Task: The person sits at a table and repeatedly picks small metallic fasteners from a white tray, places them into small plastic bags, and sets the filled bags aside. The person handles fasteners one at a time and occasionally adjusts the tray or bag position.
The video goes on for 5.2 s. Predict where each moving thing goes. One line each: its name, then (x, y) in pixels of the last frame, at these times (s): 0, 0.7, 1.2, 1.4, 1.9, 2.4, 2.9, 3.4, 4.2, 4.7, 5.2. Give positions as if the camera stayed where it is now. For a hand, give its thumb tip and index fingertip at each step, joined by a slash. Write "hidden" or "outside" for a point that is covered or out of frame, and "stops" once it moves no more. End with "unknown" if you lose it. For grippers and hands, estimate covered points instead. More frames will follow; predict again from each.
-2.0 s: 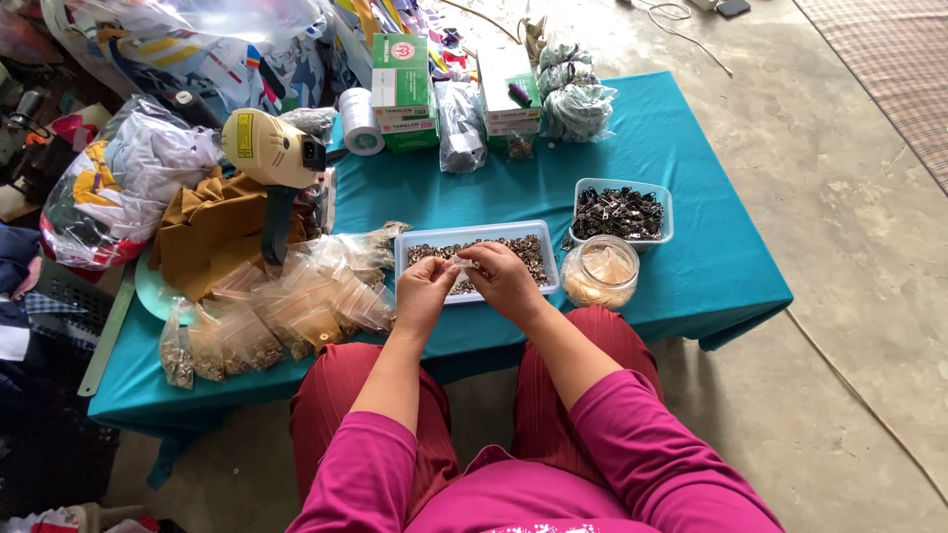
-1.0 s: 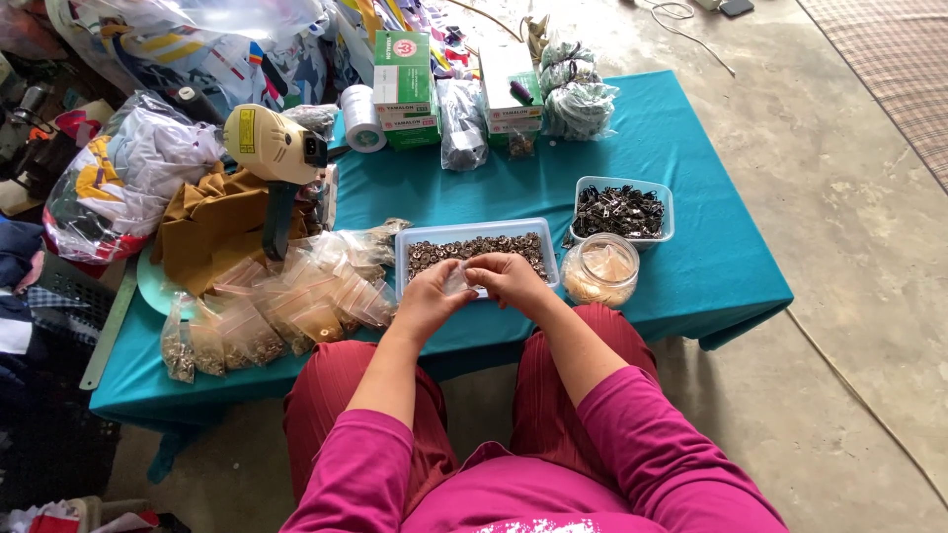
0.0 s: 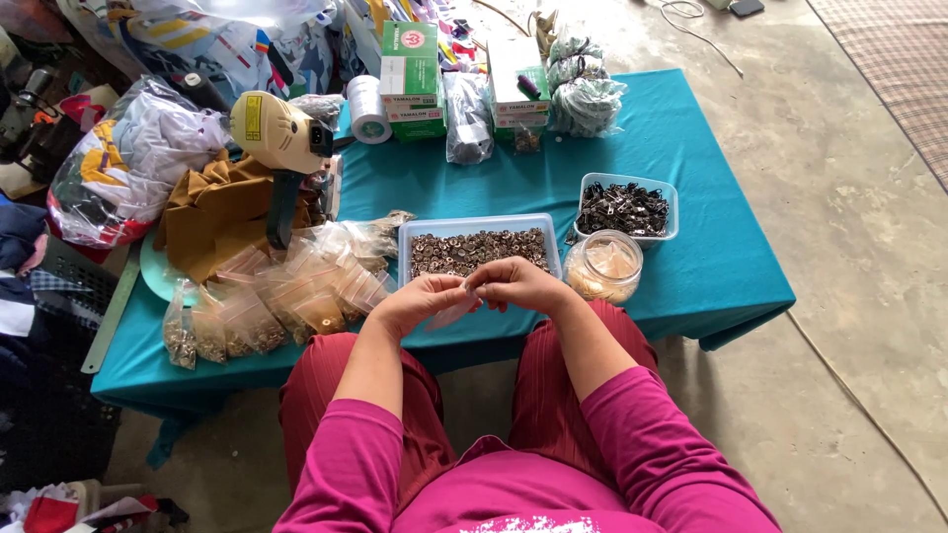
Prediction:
small clear plastic bag: (453, 308) (466, 296) (472, 295) (461, 305) (461, 327) (435, 273) (430, 262) (440, 241) (435, 241) (444, 248) (453, 250)
left hand: (469, 292)/(479, 287) (482, 303)/(485, 300) (485, 294)/(482, 299) (469, 268)/(486, 290) (488, 308)/(491, 304) (444, 264)/(442, 239) (445, 244)/(431, 225) (460, 242)/(438, 205) (451, 247)/(437, 219) (456, 259)/(448, 227) (464, 262)/(455, 231)
right hand: (479, 293)/(468, 289) (478, 298)/(470, 300) (477, 295)/(466, 283) (479, 292)/(467, 282) (480, 302)/(471, 297) (476, 256)/(476, 251) (475, 275)/(487, 262) (478, 283)/(483, 266) (483, 251)/(483, 235) (488, 233)/(485, 219) (483, 235)/(478, 222)

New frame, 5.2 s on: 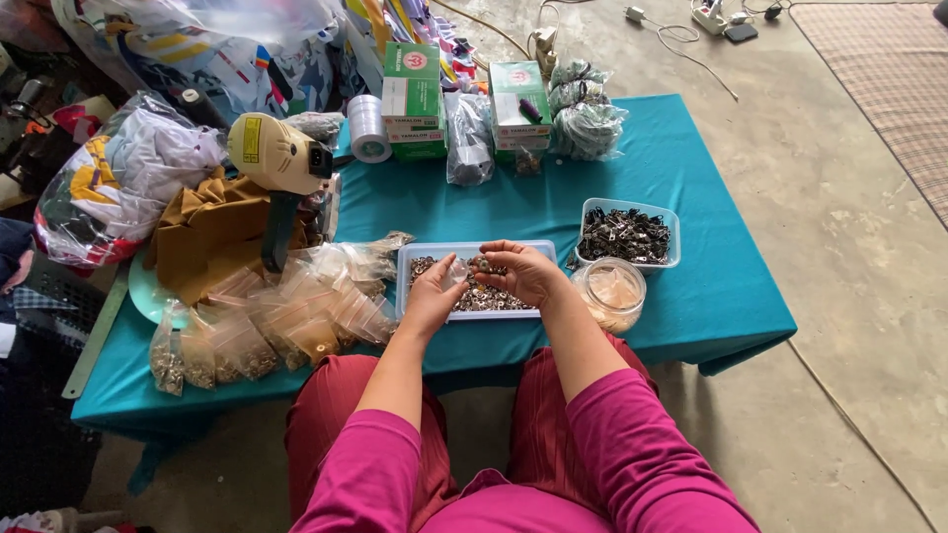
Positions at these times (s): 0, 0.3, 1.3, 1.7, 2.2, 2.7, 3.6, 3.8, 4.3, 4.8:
left hand: (466, 286)/(457, 255) (469, 287)/(457, 253) (483, 303)/(479, 270) (471, 303)/(470, 281) (460, 282)/(448, 259) (459, 282)/(448, 261) (463, 285)/(452, 253) (462, 289)/(452, 255) (469, 293)/(459, 263) (467, 294)/(460, 265)
right hand: (485, 260)/(481, 246) (477, 267)/(474, 255) (467, 279)/(465, 287) (469, 294)/(470, 295) (472, 310)/(466, 277) (475, 308)/(467, 288) (476, 272)/(475, 260) (478, 262)/(477, 256) (479, 271)/(476, 252) (472, 275)/(468, 255)

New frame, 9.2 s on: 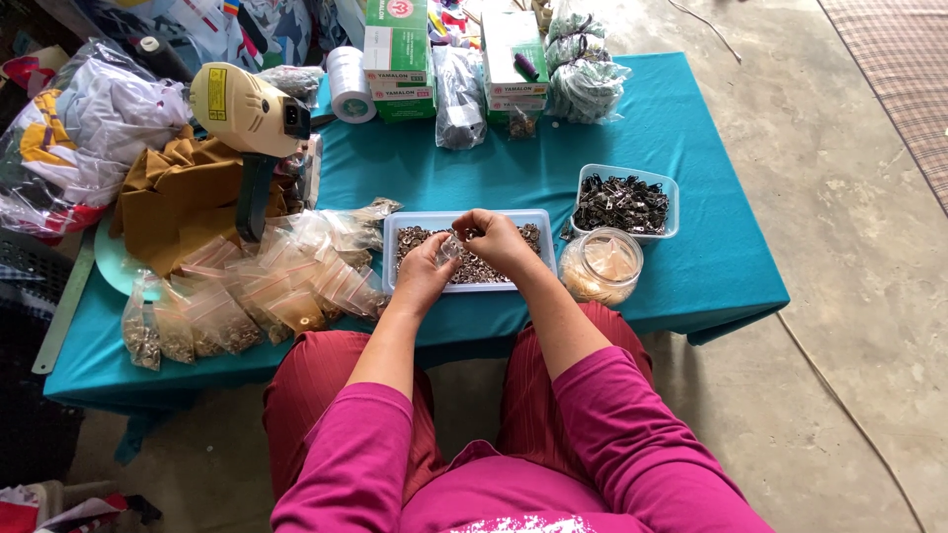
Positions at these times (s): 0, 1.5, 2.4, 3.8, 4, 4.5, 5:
small clear plastic bag: (449, 250) (449, 248) (442, 247) (460, 239) (457, 249) (406, 242) (359, 239)
left hand: (458, 259)/(453, 237) (454, 259)/(453, 237) (456, 247)/(447, 221) (468, 260)/(472, 242) (471, 259)/(472, 243) (416, 231)/(421, 219) (346, 240)/(338, 222)
right hand: (467, 247)/(451, 227) (455, 216)/(441, 211) (511, 188)/(464, 179) (458, 222)/(462, 227) (461, 232)/(465, 239) (462, 238)/(461, 229) (473, 239)/(470, 233)

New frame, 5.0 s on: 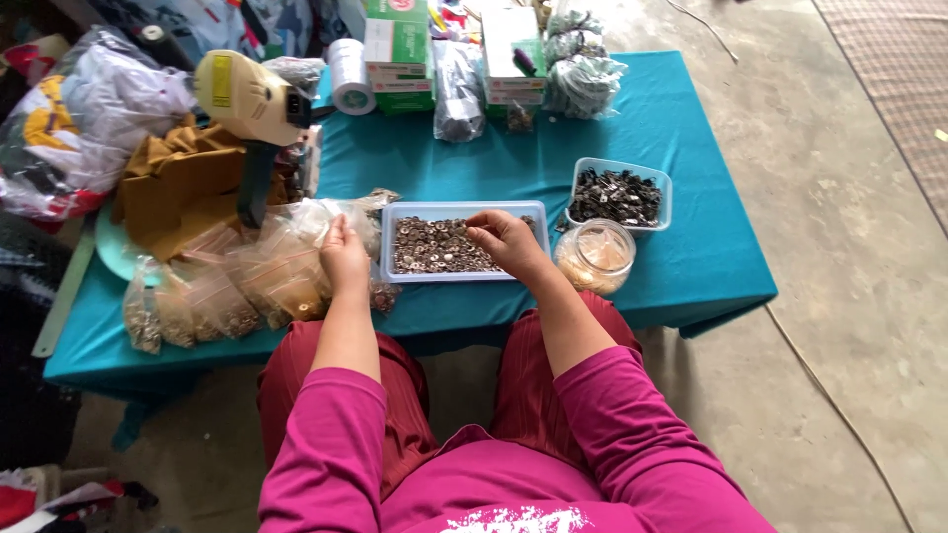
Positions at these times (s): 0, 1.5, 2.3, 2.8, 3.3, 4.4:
small clear plastic bag: hidden hidden (455, 228) (442, 233) (451, 245) (445, 270)
left hand: (343, 230)/(335, 212) (397, 242)/(393, 219) (431, 233)/(436, 212) (418, 220)/(422, 214) (467, 270)/(450, 213) (451, 241)/(465, 241)
right hand: (468, 229)/(465, 223) (604, 245)/(603, 242) (484, 224)/(473, 223) (461, 224)/(458, 231) (458, 226)/(462, 237) (455, 235)/(456, 232)

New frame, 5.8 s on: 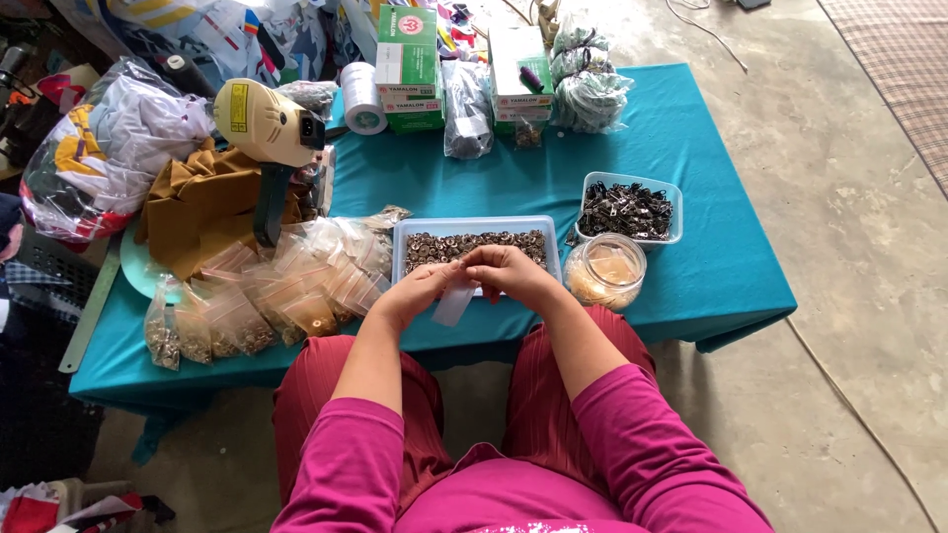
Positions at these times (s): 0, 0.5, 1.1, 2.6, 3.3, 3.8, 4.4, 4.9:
small clear plastic bag: (453, 302) (451, 310) (437, 266) (432, 248) (440, 252) (453, 259) stops
left hand: (462, 259)/(474, 276) (472, 287)/(477, 277) (450, 252)/(445, 236) (449, 250)/(430, 227) (456, 256)/(441, 231) (465, 271)/(452, 241) stops
right hand: (469, 273)/(462, 267) (465, 281)/(458, 283) (492, 237)/(483, 229) (486, 277)/(483, 270) (481, 248)/(477, 231) (479, 250)/(473, 233) (475, 251)/(466, 234) (472, 254)/(460, 234)

